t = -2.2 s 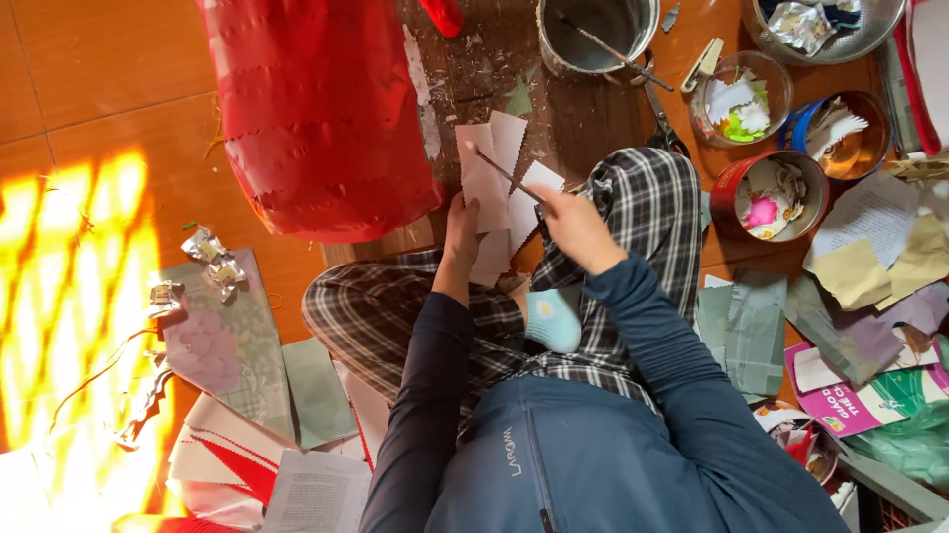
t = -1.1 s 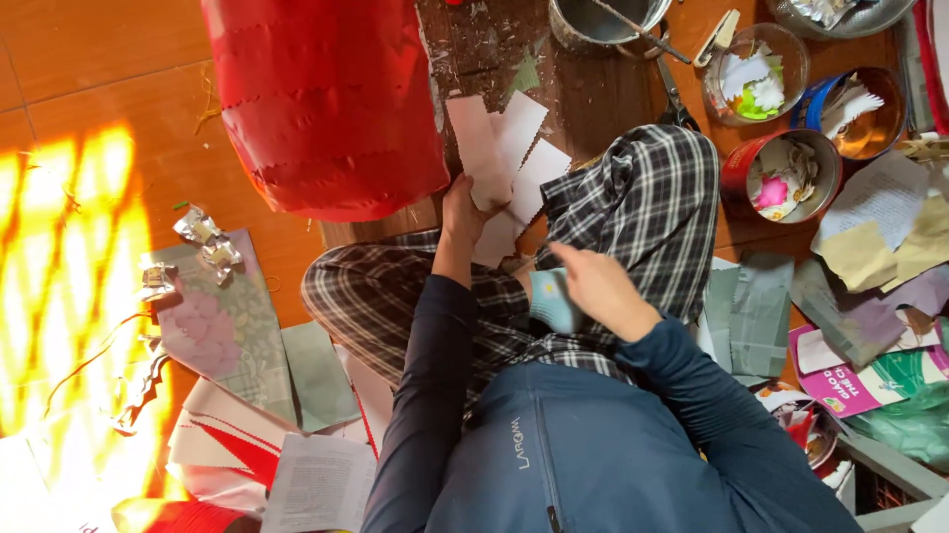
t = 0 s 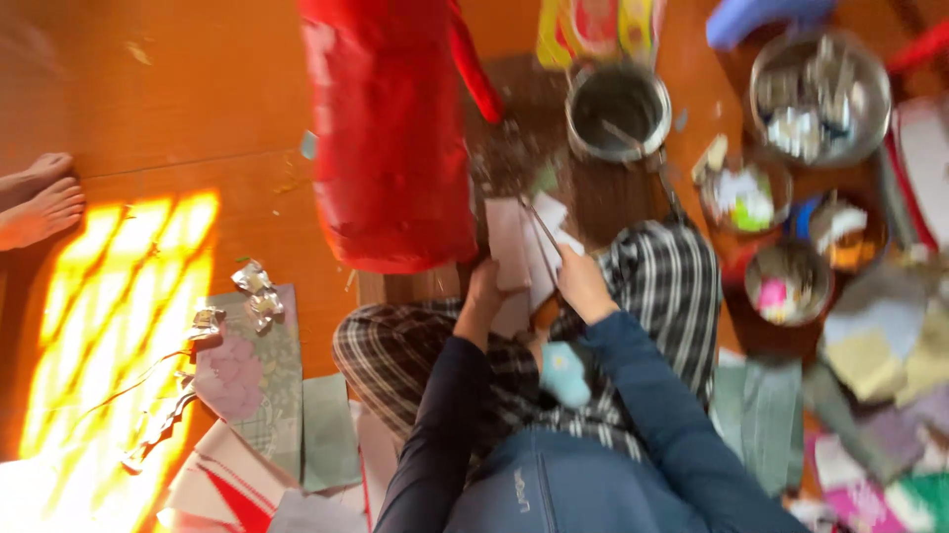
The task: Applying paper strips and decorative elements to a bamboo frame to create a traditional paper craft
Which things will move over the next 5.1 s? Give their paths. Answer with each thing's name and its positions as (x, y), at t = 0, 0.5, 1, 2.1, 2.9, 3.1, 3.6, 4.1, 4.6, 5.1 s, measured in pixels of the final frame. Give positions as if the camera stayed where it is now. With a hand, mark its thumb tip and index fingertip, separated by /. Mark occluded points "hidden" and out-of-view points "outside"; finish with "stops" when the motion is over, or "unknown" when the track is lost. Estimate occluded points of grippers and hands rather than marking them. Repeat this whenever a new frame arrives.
thin glue stick applicator: (543, 227) (663, 149) stops
red paper horse on bamboo frame: (390, 141) (390, 141) (390, 141) (390, 141) (390, 141) (390, 141) (390, 141) (390, 141) (390, 141) (437, 179)
red paper strip with white back: (507, 243) (522, 239) (540, 259) (550, 236) (543, 265) (548, 292) (521, 332) (477, 182) outside (433, 14)
left hand: (517, 265)/(505, 249) (528, 253)/(517, 251) (510, 281)/(516, 273) (527, 282)/(520, 256) (517, 291)/(521, 262) (536, 319)/(527, 294) (480, 366)/(483, 353) (387, 218)/(398, 205) outside outside
right hand: (564, 264)/(558, 242) (579, 196)/(573, 183) (510, 223)/(512, 203) (569, 278)/(569, 270) (569, 297)/(563, 291) (565, 310)/(560, 302) (576, 327)/(573, 322) (572, 132)/(574, 137) outside outside

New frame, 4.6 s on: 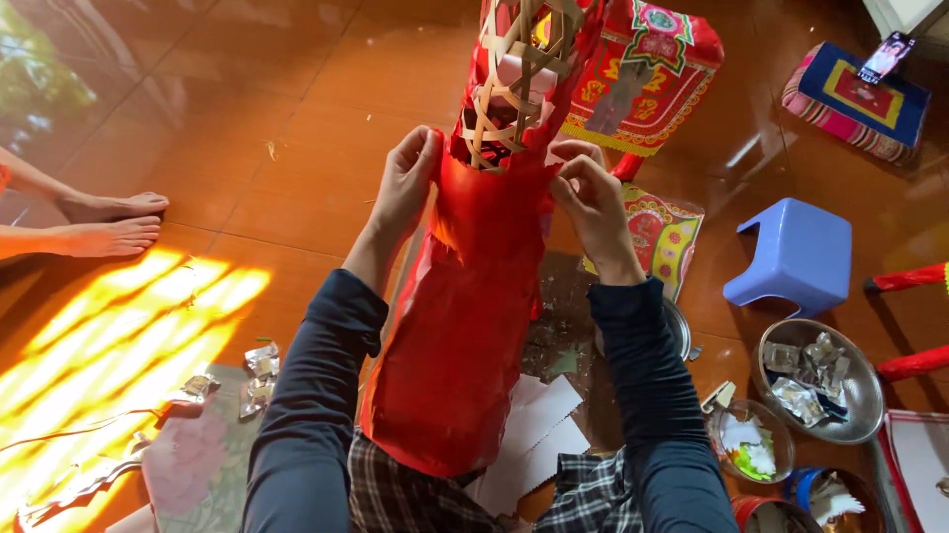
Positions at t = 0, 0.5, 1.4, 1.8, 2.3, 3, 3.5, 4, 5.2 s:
red paper horse on bamboo frame: (463, 318) (475, 320) (473, 315) (468, 310) (466, 317) (460, 354) stops
red paper strip with white back: (494, 185) (501, 198) (499, 200) (489, 189) (497, 184) (540, 129) stops
red paper strip with white back: (544, 410) (544, 410) (544, 410) (544, 410) (544, 410) (544, 410) (544, 410) (519, 420) (559, 423)
left hand: (434, 130)/(445, 150) (456, 139)/(458, 147) (460, 148)/(481, 133) (443, 144)/(461, 135) (439, 134)/(473, 128) (420, 481)/(445, 487) (538, 412)/(525, 412) (535, 418)/(519, 411) (514, 472)/(514, 431)
right hand: (548, 177)/(556, 191) (555, 179)/(557, 188) (563, 154)/(536, 136) (497, 197)/(561, 130) (552, 163)/(547, 123) (571, 393)/(574, 385) (536, 425)/(525, 403) (538, 417)/(534, 409) (553, 439)/(552, 428)

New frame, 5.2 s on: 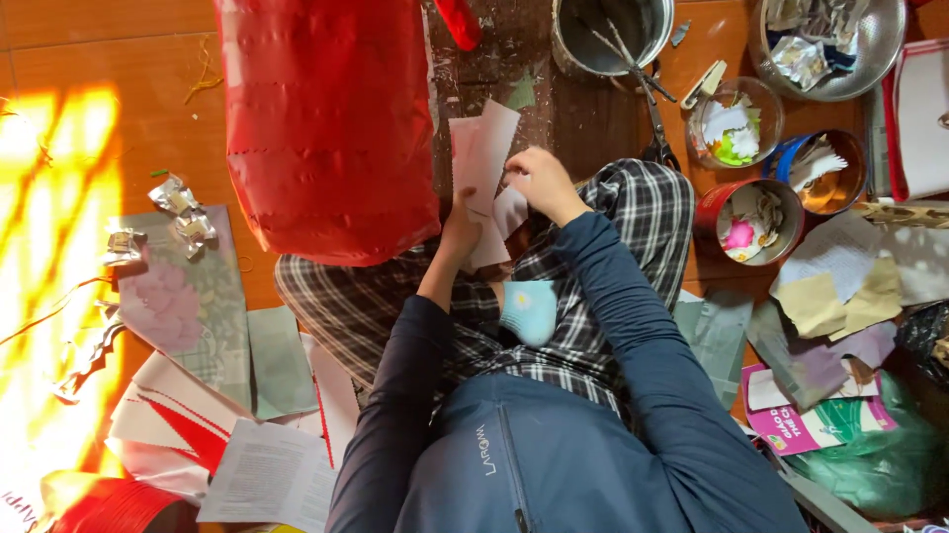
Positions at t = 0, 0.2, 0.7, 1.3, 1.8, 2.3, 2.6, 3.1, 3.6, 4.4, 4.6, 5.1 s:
thin glue stick applicator: (629, 59) (629, 59) (629, 59) (629, 59) (587, 85) (570, 86) (487, 178) (478, 208) (475, 205) (471, 201) (538, 132) (566, 163)
red paper strip with white back: (488, 170) (498, 148) (480, 172) (471, 211) (471, 208) (471, 188) (456, 185) (449, 183) (467, 174) (468, 217) (463, 219) (445, 262)
left hand: (476, 223)/(468, 182) (476, 222)/(477, 179) (496, 224)/(476, 184) (479, 216)/(464, 201) (466, 209)/(448, 194) (476, 196)/(469, 189) (463, 195)/(461, 204) (450, 184)/(448, 192) (469, 180)/(450, 179) (468, 216)/(458, 215) (472, 223)/(459, 210) (482, 294)/(483, 266)
right hand: (509, 181)/(506, 169) (497, 211)/(488, 179) (515, 162)/(512, 154) (537, 169)/(532, 153) (589, 146)/(594, 112) (588, 139)/(574, 130) (528, 214)/(513, 193) (532, 243)/(506, 216) (550, 290)/(538, 270) (508, 235)/(484, 210) (554, 192)/(547, 169) (407, 52)/outside

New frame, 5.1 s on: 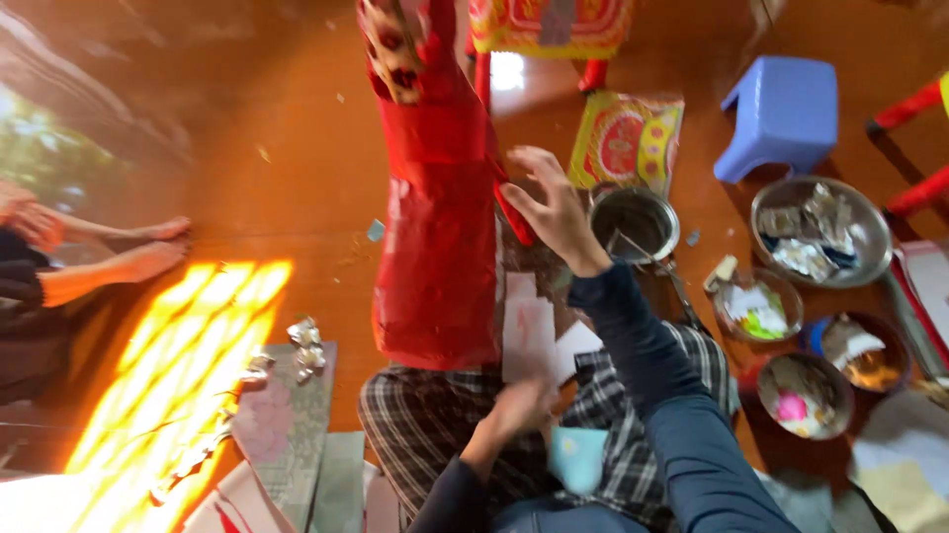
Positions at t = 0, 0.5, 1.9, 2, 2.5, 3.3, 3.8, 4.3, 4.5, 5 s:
red paper horse on bamboo frame: (440, 252) (439, 265) (436, 270) (435, 274) (432, 270) (421, 264) stops
red paper strip with white back: (529, 338) (529, 338) (529, 338) (529, 338) (529, 338) (529, 338) (529, 338) (509, 346) (509, 339) (520, 346)
left hand: (548, 399)/(549, 373) (335, 175)/(347, 155) (389, 156)/(377, 126) (365, 148)/(378, 124) (347, 140)/(383, 116) (345, 138)/(368, 125) (311, 326)/(315, 324) (498, 404)/(497, 399) (519, 390)/(517, 376) (516, 370)/(506, 360)
right hand: (502, 186)/(506, 153) (462, 124)/(462, 130) (455, 132)/(453, 112) (451, 132)/(445, 109) (455, 115)/(437, 100) (462, 164)/(448, 124) (545, 363)/(539, 355) (527, 369)/(525, 364) (531, 370)/(523, 362) (528, 362)/(523, 360)

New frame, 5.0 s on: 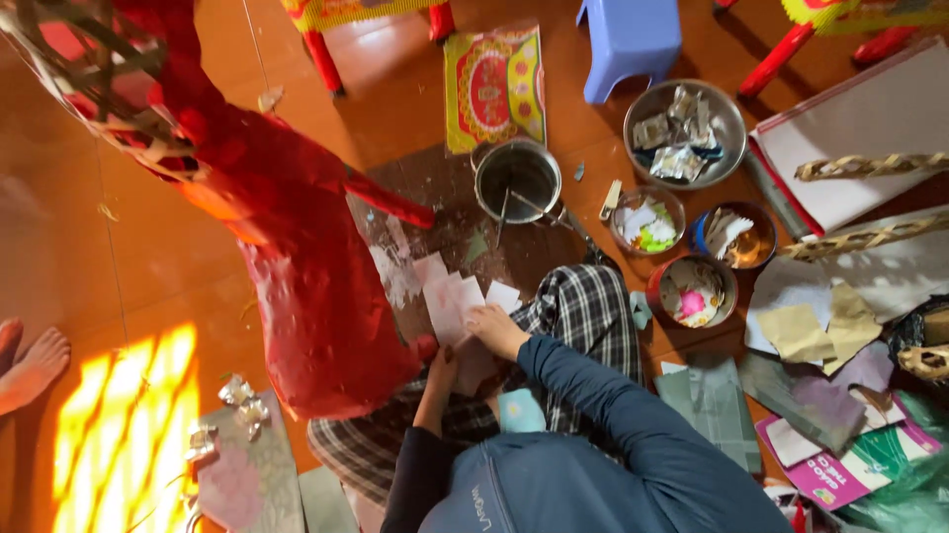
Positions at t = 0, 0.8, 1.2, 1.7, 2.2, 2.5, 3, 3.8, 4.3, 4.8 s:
red paper strip with white back: (460, 318) (452, 329) (270, 268) (205, 140) (231, 150) (238, 152) (254, 154) (247, 133) (210, 138) (211, 134)
left hand: (463, 340)/(450, 331) (433, 329)/(432, 319) (247, 283)/(240, 268) (118, 102)/(146, 96) (139, 99)/(166, 101) (139, 107)/(167, 114) (166, 105)/(182, 98) (166, 144)/(153, 101) (94, 118)/(137, 66) (78, 112)/(194, 91)
right hand: (472, 328)/(467, 328) (466, 328)/(449, 308) (368, 195)/(364, 203) (248, 59)/(250, 74) (257, 68)/(250, 83) (266, 65)/(255, 82) (267, 64)/(261, 94) (291, 82)/(264, 35) (230, 124)/(216, 43) (224, 88)/(207, 37)

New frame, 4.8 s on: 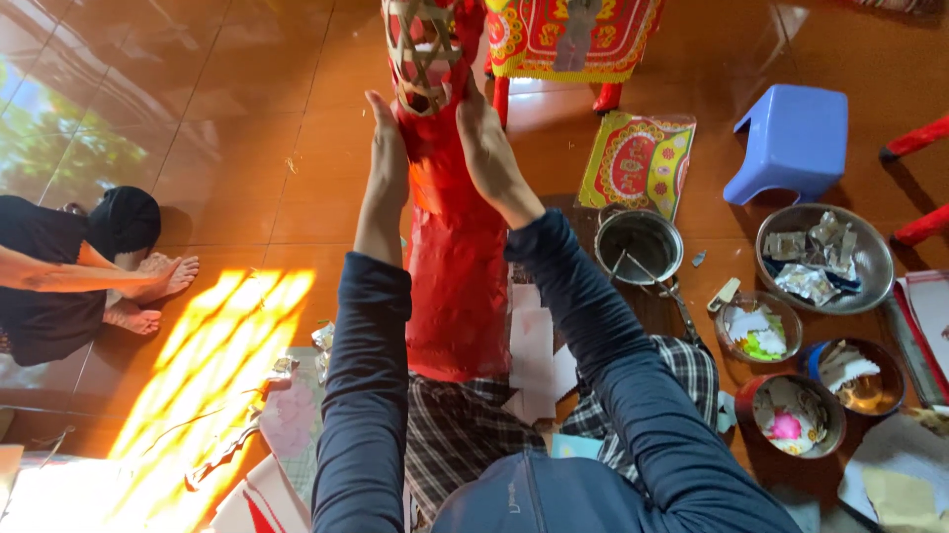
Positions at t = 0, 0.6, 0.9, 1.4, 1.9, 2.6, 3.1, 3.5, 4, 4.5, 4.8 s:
red paper horse on bamboo frame: (457, 266) (394, 274) stops
small blue-grey paper scrap: (725, 412) (725, 412) (746, 402) (780, 408) (780, 408) hidden hidden hidden hidden hidden hidden
serrated red and white paper piece: hidden hidden hidden hidden hidden hidden (220, 526) (220, 526) (220, 526) (216, 488) (174, 532)
left hand: (368, 96)/(433, 104) (480, 301)/(499, 283) (560, 438)/(565, 423) (560, 439)/(559, 425) (540, 435)/(537, 424) (379, 463)/(364, 444) (379, 493)/(367, 483) (285, 485)/(273, 485) (270, 444)/(262, 441) (246, 491)/(244, 484) (212, 505)/(204, 501)
right hand: (464, 105)/(461, 71) (555, 349)/(544, 342) (704, 418)/(725, 399) (722, 505)/(721, 495) (724, 482)/(727, 467) (608, 357)/(603, 346) (607, 346)/(603, 339) (597, 335)/(598, 330) (597, 333)/(600, 329) (583, 330)/(584, 329) (562, 338)/(561, 333)

